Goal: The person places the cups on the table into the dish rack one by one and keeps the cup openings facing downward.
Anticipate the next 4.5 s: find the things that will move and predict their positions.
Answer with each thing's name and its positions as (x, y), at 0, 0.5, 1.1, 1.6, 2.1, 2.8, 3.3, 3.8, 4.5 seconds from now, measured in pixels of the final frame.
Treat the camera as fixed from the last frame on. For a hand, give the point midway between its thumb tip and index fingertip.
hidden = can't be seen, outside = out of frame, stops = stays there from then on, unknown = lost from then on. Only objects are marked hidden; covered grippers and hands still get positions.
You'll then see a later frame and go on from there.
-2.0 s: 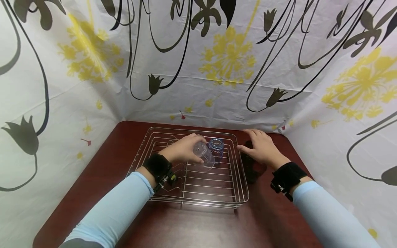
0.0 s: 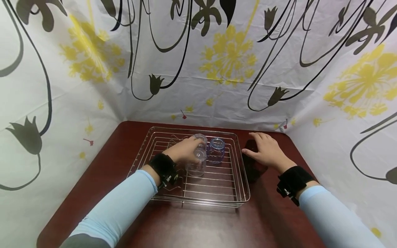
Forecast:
smoky gray faceted cup: (252, 171) (252, 171) (252, 171) (252, 171) (252, 167) (257, 164) (251, 144) (229, 140) (207, 140)
left hand: (205, 153) (194, 132) unknown
right hand: (249, 142) (246, 141) (252, 154) (254, 161) (254, 162) (260, 159) (254, 136) (232, 136) (214, 136)

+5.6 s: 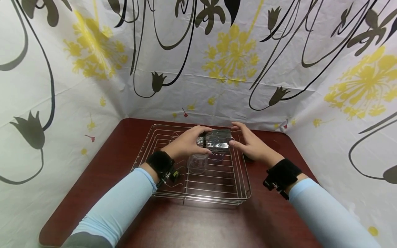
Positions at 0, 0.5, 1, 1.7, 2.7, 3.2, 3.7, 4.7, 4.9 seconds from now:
smoky gray faceted cup: (216, 141) (222, 147) (221, 155) (219, 160) (221, 164) (221, 163) (218, 165) stops
left hand: (214, 141) (220, 145) (225, 153) (226, 158) (228, 161) (229, 160) (213, 145) (204, 144) (204, 144)
right hand: (233, 132) (249, 125) (252, 129) (253, 131) (255, 135) (258, 136) (259, 138) (271, 147) (270, 145)

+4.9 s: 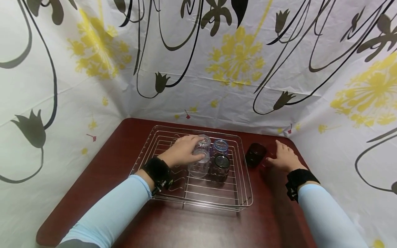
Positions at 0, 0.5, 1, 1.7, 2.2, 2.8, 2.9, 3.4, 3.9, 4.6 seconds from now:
pink translucent cup: (270, 158) (271, 158) (277, 151) (259, 129) (224, 130) (200, 137) (199, 137) (200, 135) (177, 128) (163, 131)
left hand: (206, 148) (206, 147) (209, 147) (208, 146) (207, 143) (201, 141) (200, 141) (197, 135) (184, 125) (170, 126)
right hand: (274, 150) (276, 149) (284, 144) (261, 124) (226, 126) (205, 133) (205, 133) (213, 132) (245, 126) (263, 130)

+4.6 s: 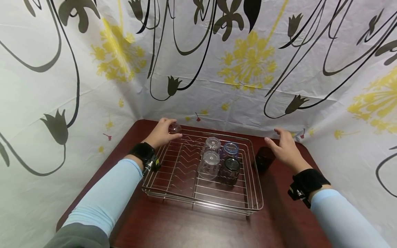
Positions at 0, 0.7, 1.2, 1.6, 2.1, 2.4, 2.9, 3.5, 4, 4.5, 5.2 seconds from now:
dark brown cup: (264, 159) (264, 159) (264, 159) (264, 159) (264, 159) (264, 159) (264, 161) (270, 161) (265, 146) (234, 145) (208, 155)
left hand: (181, 128) (181, 135) (181, 136) (188, 132) (196, 140) (198, 141) stops
right hand: (275, 133) (275, 140) (274, 145) (272, 150) (267, 152) (266, 153) (269, 154) (276, 153) (270, 137) (242, 135) (215, 143)

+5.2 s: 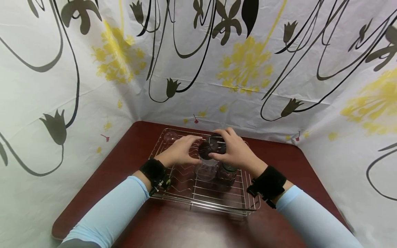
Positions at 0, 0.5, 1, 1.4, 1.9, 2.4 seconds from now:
dark brown cup: (212, 149) (208, 149) (201, 145) (186, 141) (171, 145) (170, 148)
left hand: (204, 149) (206, 151) (198, 143) (189, 134) (176, 139) (175, 145)
right hand: (214, 143) (212, 146) (224, 145) (255, 139) (278, 146) (274, 150)

